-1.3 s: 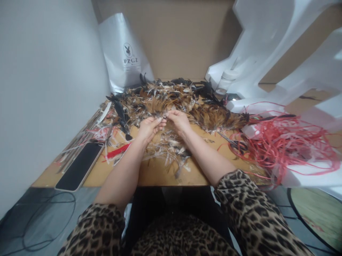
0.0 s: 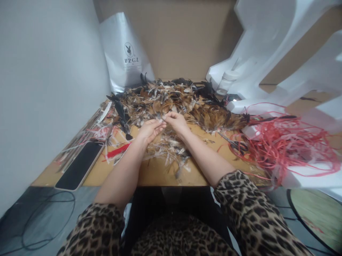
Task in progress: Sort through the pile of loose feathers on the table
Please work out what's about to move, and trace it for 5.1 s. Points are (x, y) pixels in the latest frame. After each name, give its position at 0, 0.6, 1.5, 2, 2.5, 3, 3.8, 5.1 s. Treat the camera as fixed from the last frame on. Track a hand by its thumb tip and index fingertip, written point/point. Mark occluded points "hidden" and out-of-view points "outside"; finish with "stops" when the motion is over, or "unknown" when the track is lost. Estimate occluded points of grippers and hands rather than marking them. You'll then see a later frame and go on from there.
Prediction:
bunch of brown feathers: (159, 110) (162, 109) (162, 111) (149, 108) (147, 108) (149, 108) stops
left hand: (163, 121)/(163, 122) (165, 122)/(164, 124) (166, 123)/(165, 125) (151, 114)/(152, 117) (151, 115)/(152, 117) (151, 115)/(151, 116) (154, 118)/(155, 117) (155, 118)/(156, 118)
right hand: (163, 117)/(165, 119) (162, 118)/(166, 121) (160, 119)/(163, 121) (167, 125)/(167, 126) (166, 119)/(166, 121) (169, 122)/(174, 128) (166, 109)/(167, 110) (158, 112)/(161, 115)

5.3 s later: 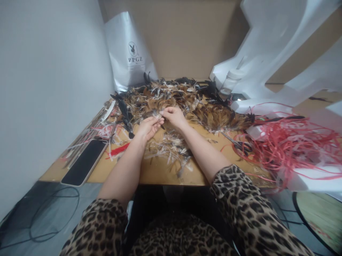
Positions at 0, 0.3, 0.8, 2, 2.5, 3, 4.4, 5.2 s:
dark green-black feather: hidden hidden hidden (165, 115) (169, 110) (168, 111) (166, 104) (157, 102)
left hand: (159, 118)/(160, 118) (161, 118)/(160, 119) (163, 119)/(163, 121) (153, 113)/(154, 114) (159, 117)/(160, 117) (160, 118)/(161, 117) (163, 121)/(164, 122) (160, 118)/(161, 118)
right hand: (160, 112)/(163, 115) (160, 113)/(162, 115) (160, 115)/(162, 116) (169, 112)/(170, 113) (176, 108)/(177, 108) (171, 108)/(171, 109) (164, 112)/(167, 113) (160, 114)/(163, 115)

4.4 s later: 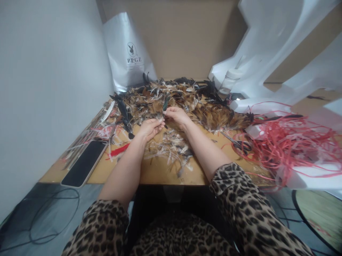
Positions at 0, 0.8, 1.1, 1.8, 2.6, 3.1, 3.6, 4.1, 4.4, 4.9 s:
dark green-black feather: (165, 105) (156, 102) (156, 104) (158, 107) (157, 104) (159, 104) (157, 101) (159, 101) (156, 102) (161, 101)
right hand: (163, 112)/(166, 114) (160, 114)/(162, 115) (160, 115)/(162, 115) (162, 116)/(162, 115) (161, 114)/(162, 114) (160, 115)/(163, 117) (159, 118)/(164, 121) stops

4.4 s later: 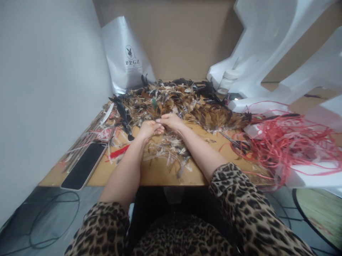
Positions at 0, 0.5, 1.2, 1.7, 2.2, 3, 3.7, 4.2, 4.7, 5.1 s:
bunch of brown feathers: (156, 110) (158, 110) (151, 111) (152, 111) (151, 110) (149, 110) (151, 110) (151, 111) (152, 111) (155, 112)
dark green-black feather: (155, 104) (159, 103) (150, 106) (152, 106) (150, 105) (147, 104) (150, 105) (151, 106) (152, 105) (156, 107)
left hand: (162, 125)/(162, 127) (163, 125)/(164, 124) (156, 119)/(157, 118) (157, 120)/(158, 119) (155, 117)/(156, 118) (154, 117)/(155, 118) (156, 118)/(157, 119) (156, 118)/(157, 119) (157, 118)/(158, 119) (160, 120)/(162, 121)
right hand: (157, 120)/(163, 124) (157, 119)/(164, 122) (158, 121)/(157, 116) (157, 122)/(159, 120) (176, 110)/(175, 111) (168, 121)/(168, 123) (169, 115)/(169, 117) (175, 127)/(176, 127) (173, 123)/(174, 124) (164, 113)/(167, 114)

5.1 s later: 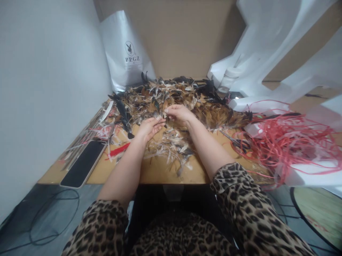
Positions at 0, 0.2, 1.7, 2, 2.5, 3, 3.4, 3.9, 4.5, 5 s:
right hand: (165, 111)/(167, 112) (162, 112)/(164, 113) (166, 127)/(168, 127) (163, 119)/(164, 120) (163, 117)/(166, 120) (161, 114)/(166, 115) (167, 110)/(167, 112) (173, 118)/(173, 119) (162, 114)/(163, 114) (161, 115)/(161, 115)

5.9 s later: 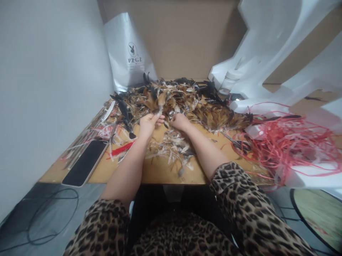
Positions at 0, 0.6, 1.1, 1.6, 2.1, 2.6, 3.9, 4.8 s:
bunch of brown feathers: (158, 105) (155, 107) (160, 108) (159, 108) (165, 105) (166, 105) (168, 105) (155, 105)
dark green-black feather: (154, 95) (154, 103) (154, 108) (153, 108) (158, 100) (159, 99) (164, 98) hidden
left hand: (160, 114)/(162, 116) (158, 116)/(159, 117) (163, 119)/(164, 117) (162, 119)/(163, 118) (164, 118)/(164, 120) (165, 120)/(164, 122) (166, 121)/(166, 122) (156, 113)/(156, 116)
right hand: (171, 123)/(172, 124) (169, 113)/(170, 114) (165, 113)/(165, 113) (163, 114)/(163, 115) (163, 114)/(165, 116) (165, 116)/(167, 117) (163, 116)/(167, 120) (165, 129)/(164, 130)

